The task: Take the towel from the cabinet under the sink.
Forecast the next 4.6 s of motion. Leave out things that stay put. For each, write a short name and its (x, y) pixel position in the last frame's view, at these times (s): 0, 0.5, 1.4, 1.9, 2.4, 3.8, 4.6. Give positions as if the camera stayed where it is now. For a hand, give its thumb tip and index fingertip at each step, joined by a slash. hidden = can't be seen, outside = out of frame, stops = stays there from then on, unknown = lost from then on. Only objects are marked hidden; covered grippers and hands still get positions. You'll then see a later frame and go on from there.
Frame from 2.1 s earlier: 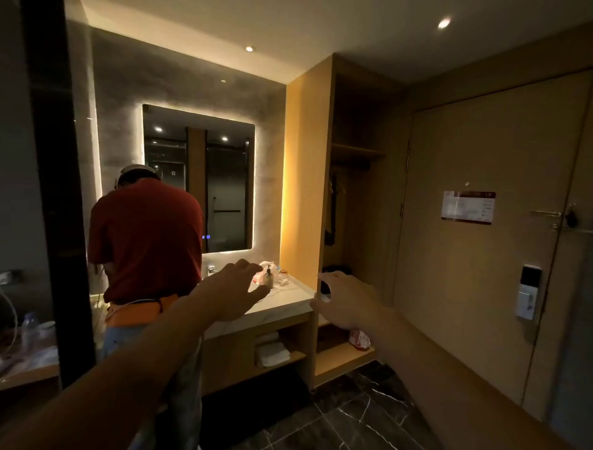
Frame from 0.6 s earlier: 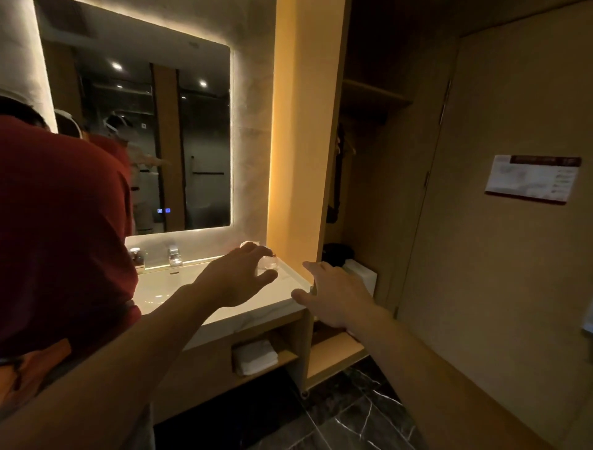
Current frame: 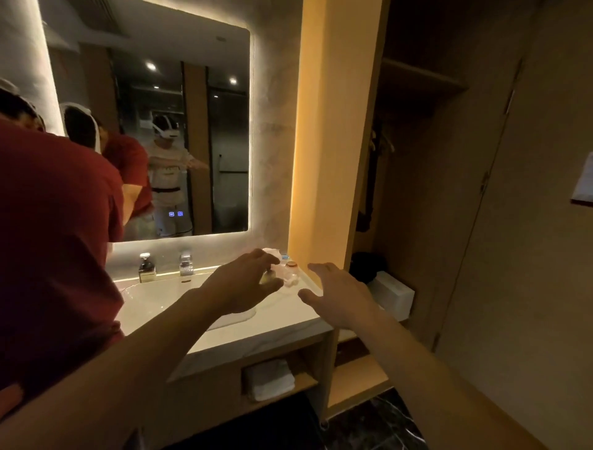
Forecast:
left hand: (284, 279)/(281, 258) (271, 254)/(269, 243) (279, 232)/(276, 225) (271, 222)/(268, 218) (271, 227)/(269, 223) (294, 332)/(289, 326) (274, 387)/(272, 375)
right hand: (298, 286)/(307, 259) (288, 255)/(292, 237) (283, 236)/(283, 226) (273, 225)/(274, 217) (274, 231)/(274, 225) (294, 336)/(290, 327) (279, 387)/(277, 372)

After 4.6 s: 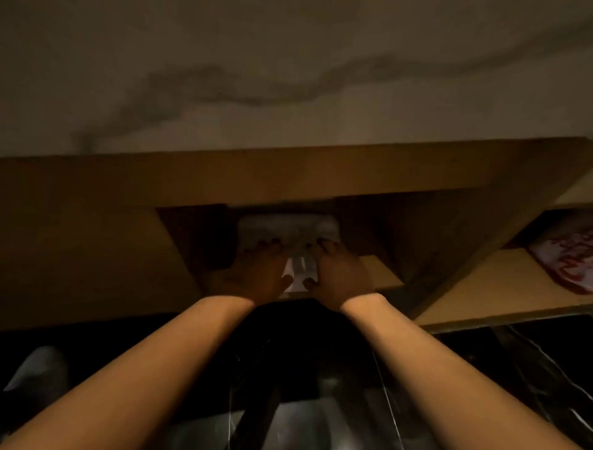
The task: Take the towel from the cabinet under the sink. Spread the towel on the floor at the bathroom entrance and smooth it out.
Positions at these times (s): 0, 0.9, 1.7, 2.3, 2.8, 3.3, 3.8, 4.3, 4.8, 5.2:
white towel: (291, 249) (287, 255) (290, 283) hidden hidden hidden hidden hidden hidden hidden
left hand: (293, 275)/(293, 246) (279, 285)/(290, 267) (281, 297)/(296, 270) (328, 235)/(377, 173) unknown
right hand: (305, 280)/(308, 243) (309, 295)/(306, 266) (326, 314)/(318, 283) (446, 265)/(422, 202) unknown

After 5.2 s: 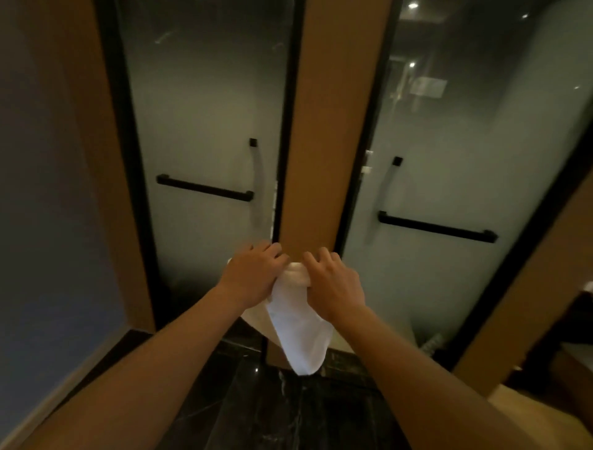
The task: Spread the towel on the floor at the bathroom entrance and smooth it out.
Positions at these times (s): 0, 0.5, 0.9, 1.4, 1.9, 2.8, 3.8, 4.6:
white towel: (293, 317) (412, 346) (441, 334) (448, 303) (445, 315) (384, 390) (364, 412) (363, 419)
left hand: (273, 276)/(281, 266) (392, 295)/(400, 287) (424, 288)/(433, 281) (431, 274)/(439, 269) (427, 296)/(433, 289) (374, 377)/(379, 371) (361, 430)/(361, 417) (357, 435)/(362, 427)
right hand: (313, 281)/(306, 262) (427, 310)/(420, 287) (453, 303)/(447, 284) (459, 284)/(453, 269) (452, 300)/(447, 284) (392, 383)/(390, 371) (368, 434)/(367, 417) (369, 443)/(365, 428)

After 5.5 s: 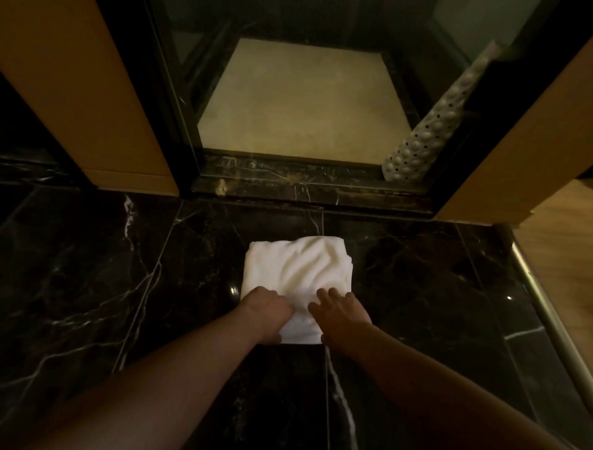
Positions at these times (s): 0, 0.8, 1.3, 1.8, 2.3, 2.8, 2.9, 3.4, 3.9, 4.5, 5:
white towel: (298, 284) (302, 289) (291, 288) (294, 288) (290, 272) (293, 285) (294, 286) (304, 267) (306, 255) (308, 238) (325, 162)
left hand: (282, 330)/(285, 309) (278, 255)/(283, 239) (285, 241)/(276, 238) (282, 252)/(274, 244) (260, 231)/(251, 226) (304, 237)/(304, 236) (304, 237)/(304, 237) (279, 228)/(279, 219) (287, 208)/(292, 190) (280, 180)/(277, 171) (271, 91)/(262, 100)
right hand: (325, 331)/(314, 303) (325, 262)/(324, 251) (303, 256)/(306, 226) (317, 284)/(340, 250) (322, 246)/(328, 242) (293, 253)/(312, 204) (297, 250)/(302, 204) (332, 225)/(333, 200) (343, 189)/(335, 176) (394, 154)/(385, 147) (439, 81)/(429, 78)

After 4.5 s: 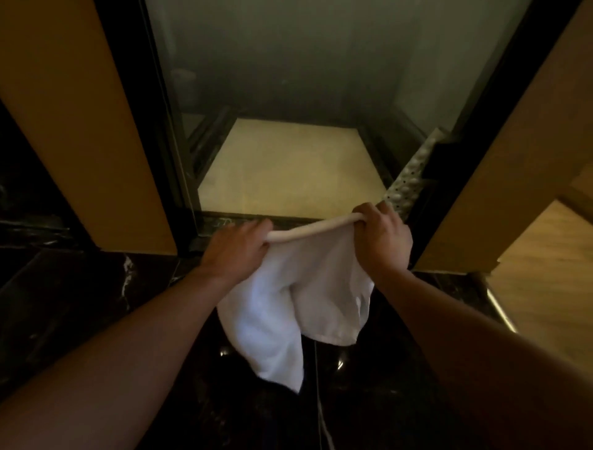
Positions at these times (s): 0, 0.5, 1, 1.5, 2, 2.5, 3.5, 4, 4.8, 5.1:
white towel: (295, 289) (306, 226) (304, 248) (290, 258) (294, 252) (297, 256) (300, 319) (296, 313) (283, 322) (277, 331)
left hand: (269, 240)/(267, 233) (262, 174)/(255, 180) (236, 186)/(242, 188) (233, 199)/(232, 200) (241, 191)/(229, 197) (245, 191)/(242, 193) (253, 233)/(256, 211) (287, 350)/(280, 316) (259, 339)/(266, 330) (265, 323)/(269, 308)
right hand: (363, 217)/(355, 211) (387, 166)/(380, 162) (383, 169)/(379, 172) (386, 190)/(383, 190) (385, 190)/(387, 195) (391, 200)/(390, 201) (374, 252)/(384, 232) (310, 335)/(311, 312) (279, 355)/(288, 349) (284, 323)/(286, 304)

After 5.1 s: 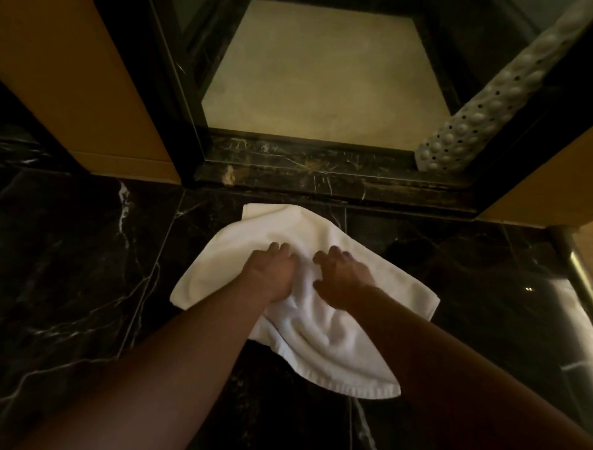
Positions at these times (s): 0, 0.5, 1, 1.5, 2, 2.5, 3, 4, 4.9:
white towel: (306, 295) (305, 292) (327, 294) (329, 296) (337, 304) (334, 326) (328, 325) (320, 326) (320, 327)
left hand: (290, 278)/(294, 259) (289, 263)/(291, 254) (332, 270)/(336, 258) (327, 291)/(337, 267) (353, 338)/(353, 267) (305, 342)/(358, 293) (299, 267)/(280, 229) (279, 243)/(263, 219) (294, 247)/(294, 238)
right hand: (313, 280)/(315, 256) (327, 275)/(322, 257) (344, 300)/(355, 288) (363, 302)/(391, 262) (368, 328)/(357, 258) (347, 355)/(356, 283) (334, 284)/(341, 245) (278, 268)/(285, 223) (301, 240)/(294, 254)

